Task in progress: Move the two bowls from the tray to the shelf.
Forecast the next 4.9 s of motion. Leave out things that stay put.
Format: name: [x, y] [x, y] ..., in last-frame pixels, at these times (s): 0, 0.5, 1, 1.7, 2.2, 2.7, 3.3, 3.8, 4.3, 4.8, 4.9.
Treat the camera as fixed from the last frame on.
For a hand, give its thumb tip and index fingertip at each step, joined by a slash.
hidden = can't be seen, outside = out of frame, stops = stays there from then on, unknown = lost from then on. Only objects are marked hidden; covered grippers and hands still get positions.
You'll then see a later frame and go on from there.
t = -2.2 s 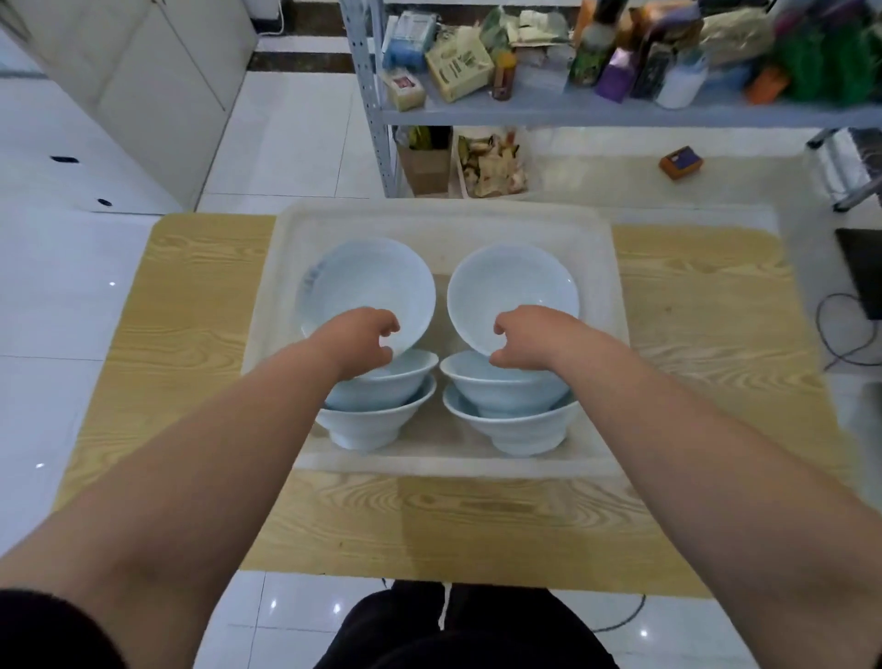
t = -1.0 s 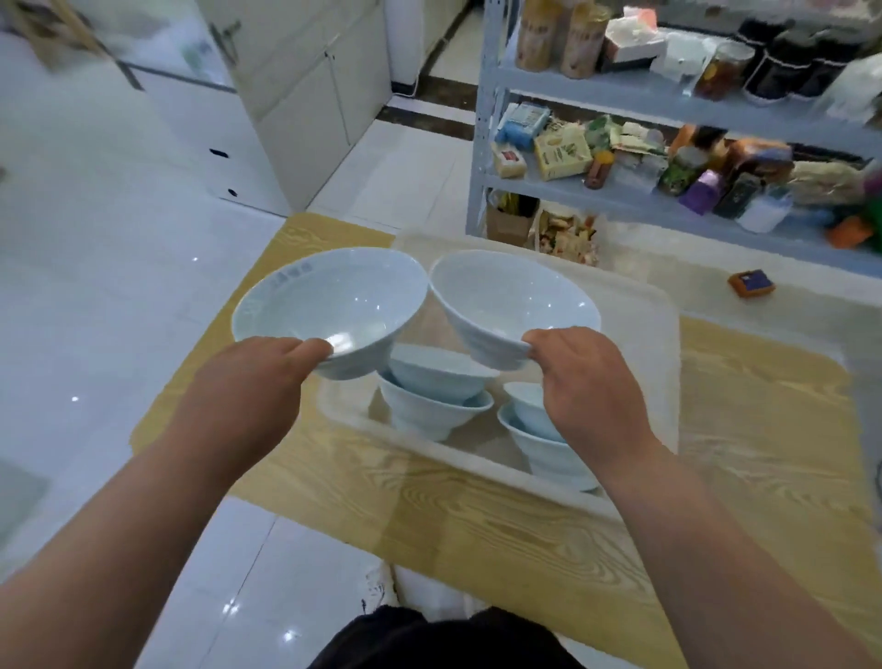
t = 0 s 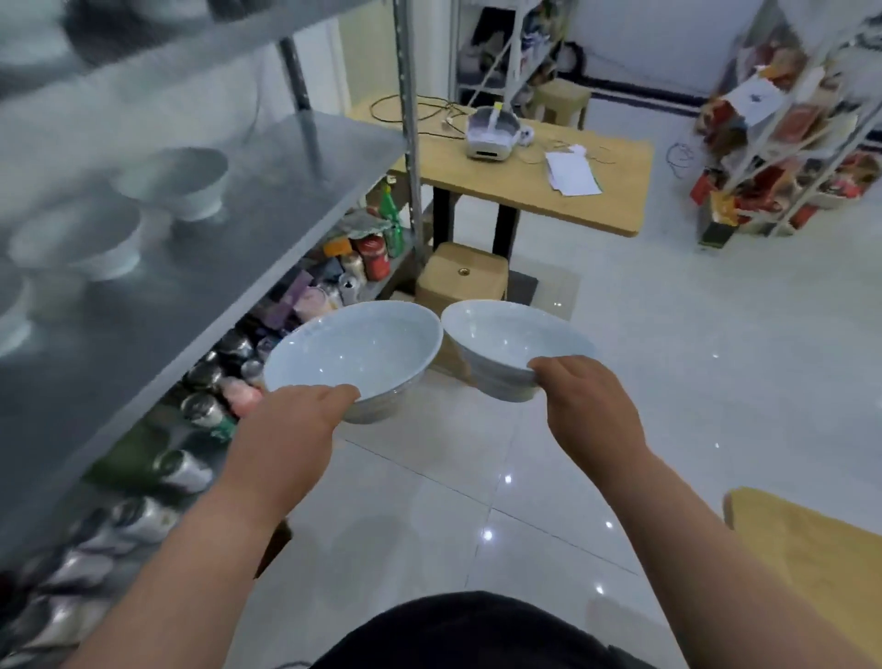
pale blue bowl with lettering: [354, 353] [181, 323] [19, 421] outside outside outside outside hidden hidden hidden hidden
plain pale blue bowl: [515, 345] [332, 275] [163, 312] outside outside outside outside outside hidden hidden hidden
left hand: [318, 434]/[341, 415] [197, 419]/[202, 386] [87, 541]/[76, 486] outside outside outside outside [176, 558]/[184, 523] [373, 457]/[394, 442] [544, 546]/[570, 560] [595, 600]/[623, 622]
right hand: [562, 392]/[536, 371] [383, 302]/[355, 287] [235, 308]/[199, 310] outside outside outside outside [340, 525]/[323, 521] [513, 473]/[508, 463] outside outside

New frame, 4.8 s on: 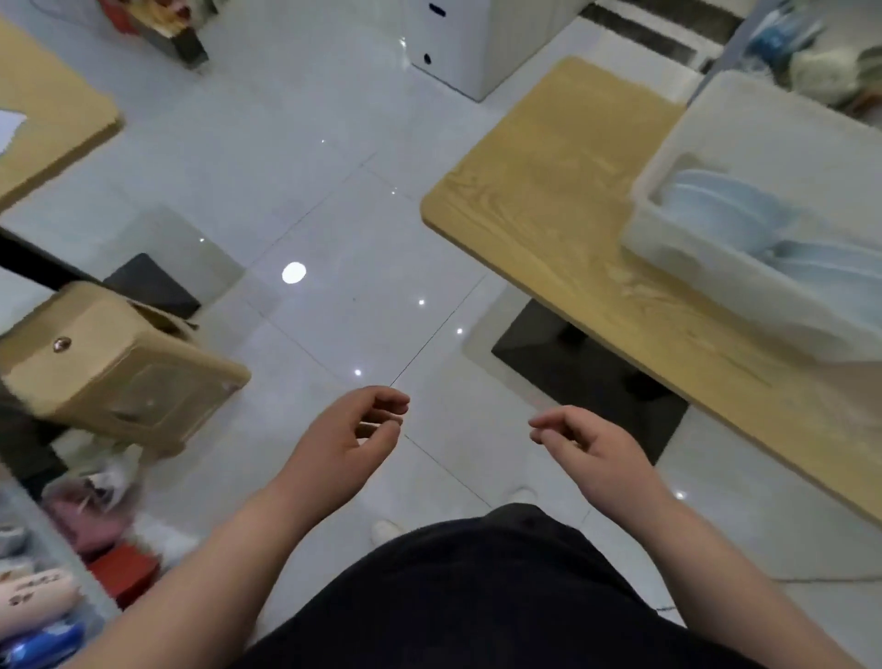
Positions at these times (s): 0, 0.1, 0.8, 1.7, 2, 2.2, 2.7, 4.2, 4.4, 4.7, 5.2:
plain pale blue bowl: [728, 200] [728, 200] [728, 200] [786, 152] [733, 87] [570, 147] [121, 578] outside outside outside outside
pale blue bowl with lettering: [834, 262] [834, 262] [834, 262] outside [873, 126] [726, 126] [260, 357] outside outside outside outside
left hand: [391, 422]/[408, 402] [445, 392]/[464, 377] [633, 292]/[665, 282] [768, 166]/[768, 177] [727, 131]/[733, 134] [581, 205]/[597, 203] [227, 649]/[237, 632] outside outside outside outside
right hand: [542, 432]/[529, 425] [598, 442]/[586, 435] [770, 327]/[761, 316] outside [876, 172]/[865, 185] [745, 177]/[738, 184] [354, 356]/[341, 377] outside outside outside outside

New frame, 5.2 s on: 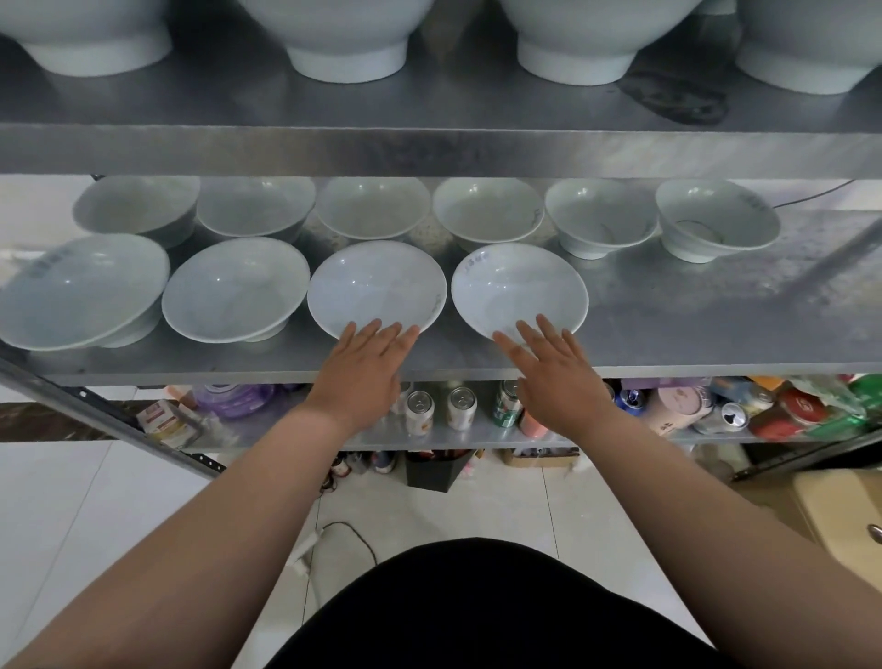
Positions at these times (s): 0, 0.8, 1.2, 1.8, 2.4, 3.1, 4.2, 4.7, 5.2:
pale blue bowl with lettering: hidden hidden hidden hidden hidden hidden outside outside [734, 550]
left hand: [394, 370]/[410, 321] outside/[628, 658] outside outside unknown
right hand: [525, 379]/[503, 328] outside outside outside unknown

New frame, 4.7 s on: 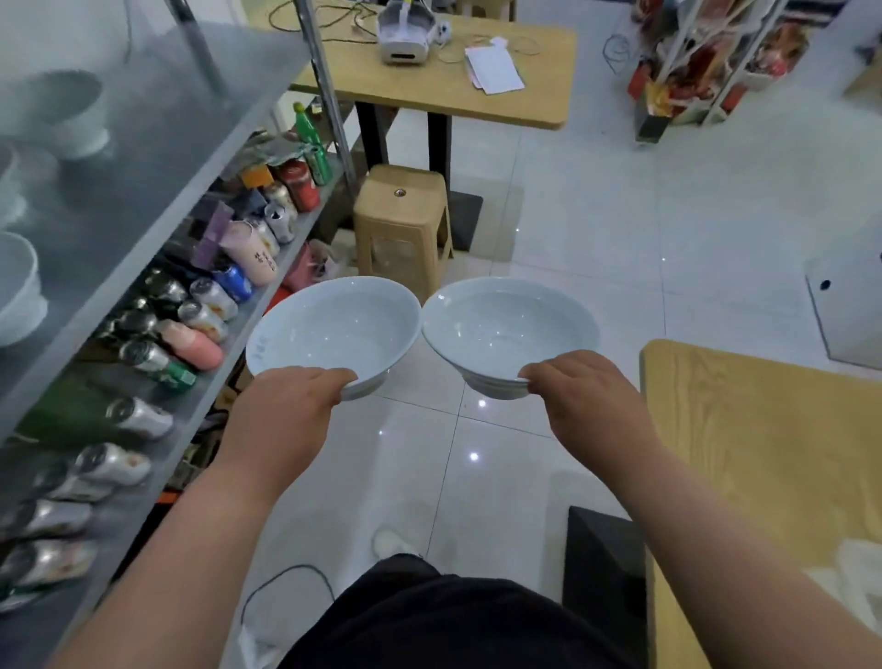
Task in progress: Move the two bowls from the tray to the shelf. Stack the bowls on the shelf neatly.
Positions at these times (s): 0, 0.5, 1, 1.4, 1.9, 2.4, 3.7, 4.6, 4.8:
pale blue bowl with lettering: [335, 332] [182, 236] [89, 176] outside outside outside [61, 121] [89, 127] [89, 127]
plain pale blue bowl: [509, 331] [356, 209] [225, 139] [141, 104] [52, 80] [48, 105] [167, 87] [177, 79] [177, 79]
pale green-white bowl: [8, 182] [8, 182] [8, 182] [8, 182] [8, 182] [8, 182] [129, 139] [125, 160] [125, 160]
pale green-white bowl: [58, 113] [58, 113] [58, 113] [58, 113] [58, 113] [58, 113] [188, 132] [216, 118] [216, 118]
left hand: [316, 397]/[339, 382] [194, 300]/[214, 286] [151, 247]/[141, 209] [24, 162]/[26, 147] outside outside [124, 138]/[116, 139] [104, 121]/[88, 121] [59, 160]/[40, 154]
right hand: [559, 394]/[531, 380] [398, 244]/[374, 232] [296, 150]/[262, 134] [197, 105]/[172, 93] [94, 58]/[77, 62] [92, 88]/[72, 97] [217, 76]/[206, 86] [179, 78]/[158, 71] [131, 123]/[111, 121]

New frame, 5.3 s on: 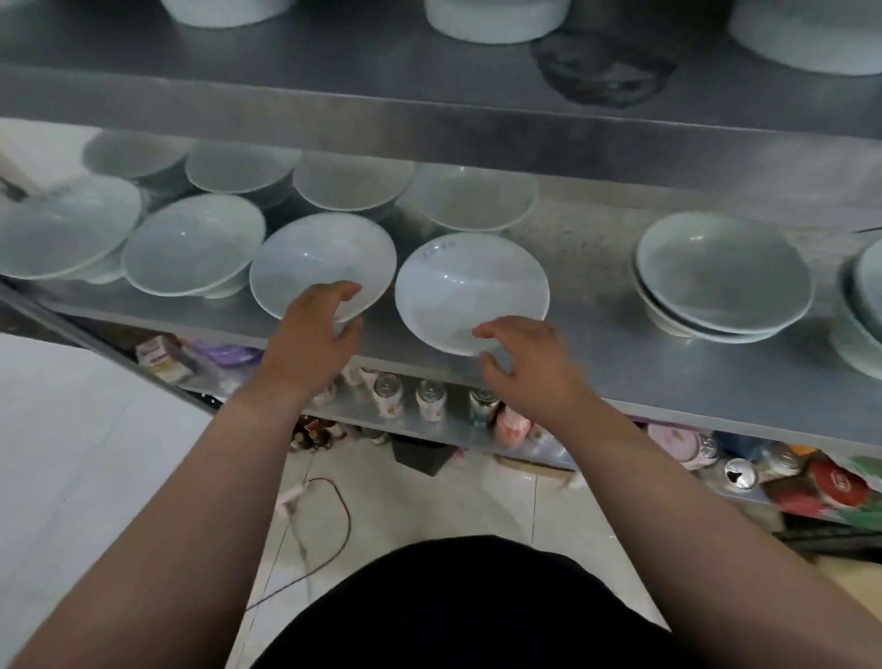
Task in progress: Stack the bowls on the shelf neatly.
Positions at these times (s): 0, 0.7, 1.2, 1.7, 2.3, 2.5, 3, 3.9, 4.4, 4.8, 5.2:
plain pale blue bowl: [324, 266] [352, 267] [663, 236] [728, 252] [724, 257] [716, 258] [731, 285] stops
pale blue bowl with lettering: [471, 292] [552, 296] outside outside outside outside outside stops
pale green-white bowl: [353, 183] [353, 183] [353, 183] [353, 183] [353, 183] [353, 183] [353, 183] [347, 201] [348, 259] [409, 223] [646, 223]
pale green-white bowl with lettering: [475, 199] [475, 199] [475, 199] [475, 199] [475, 199] [475, 199] [475, 199] [472, 217] [492, 280] [597, 254] outside
left hand: [356, 321]/[357, 287] [345, 341]/[373, 305] [684, 308]/[714, 281] [741, 317]/[768, 298] [769, 318]/[751, 310] [756, 318]/[737, 312] [564, 277]/[570, 254] [351, 249]/[362, 225] [325, 332]/[372, 295] [397, 292]/[428, 264] [641, 279]/[686, 247]
right hand: [484, 356]/[479, 336] [602, 386]/[575, 359] outside outside outside outside [667, 301]/[654, 270] [472, 262]/[467, 236] [529, 365]/[505, 342] [647, 326]/[621, 312] outside

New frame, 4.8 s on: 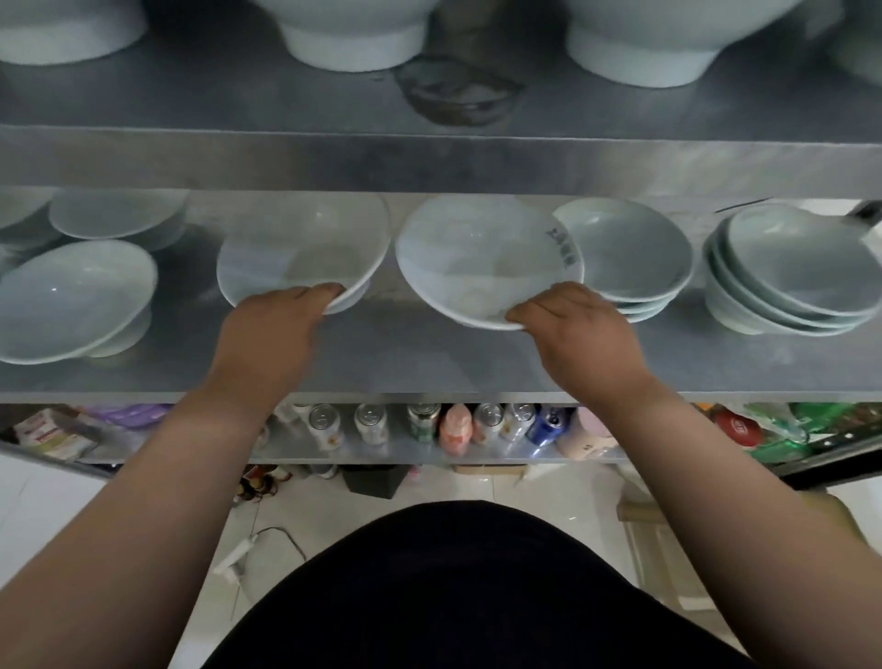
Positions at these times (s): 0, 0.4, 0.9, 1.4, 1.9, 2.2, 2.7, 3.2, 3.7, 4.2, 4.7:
plain pale blue bowl: [74, 301] [74, 301] [74, 301] [74, 301] [74, 301] [74, 301] [74, 301] [74, 301] [74, 301] [107, 295] [227, 327]
pale green-white bowl: [305, 251] [521, 226] [603, 234] [601, 235] stops
pale green-white bowl with lettering: [489, 261] [764, 245] [852, 250] [854, 251] [863, 250] [874, 253] hidden hidden hidden hidden hidden
left hand: [301, 323]/[331, 290] [531, 278]/[564, 245] [613, 288]/[637, 280] [641, 286]/[617, 295] [626, 289]/[613, 286] [611, 344]/[615, 301] [295, 566]/[293, 526] [104, 587]/[107, 548] [7, 541]/outside outside outside
right hand: [545, 320]/[520, 312] [803, 308]/[782, 293] [871, 313]/[849, 300] [830, 301]/[814, 307] [836, 307]/[812, 296] [728, 368]/[711, 332] [432, 489]/[408, 477] [285, 528]/[251, 524] [150, 446]/[133, 442] [68, 366]/[67, 349] [223, 409]/[192, 381]

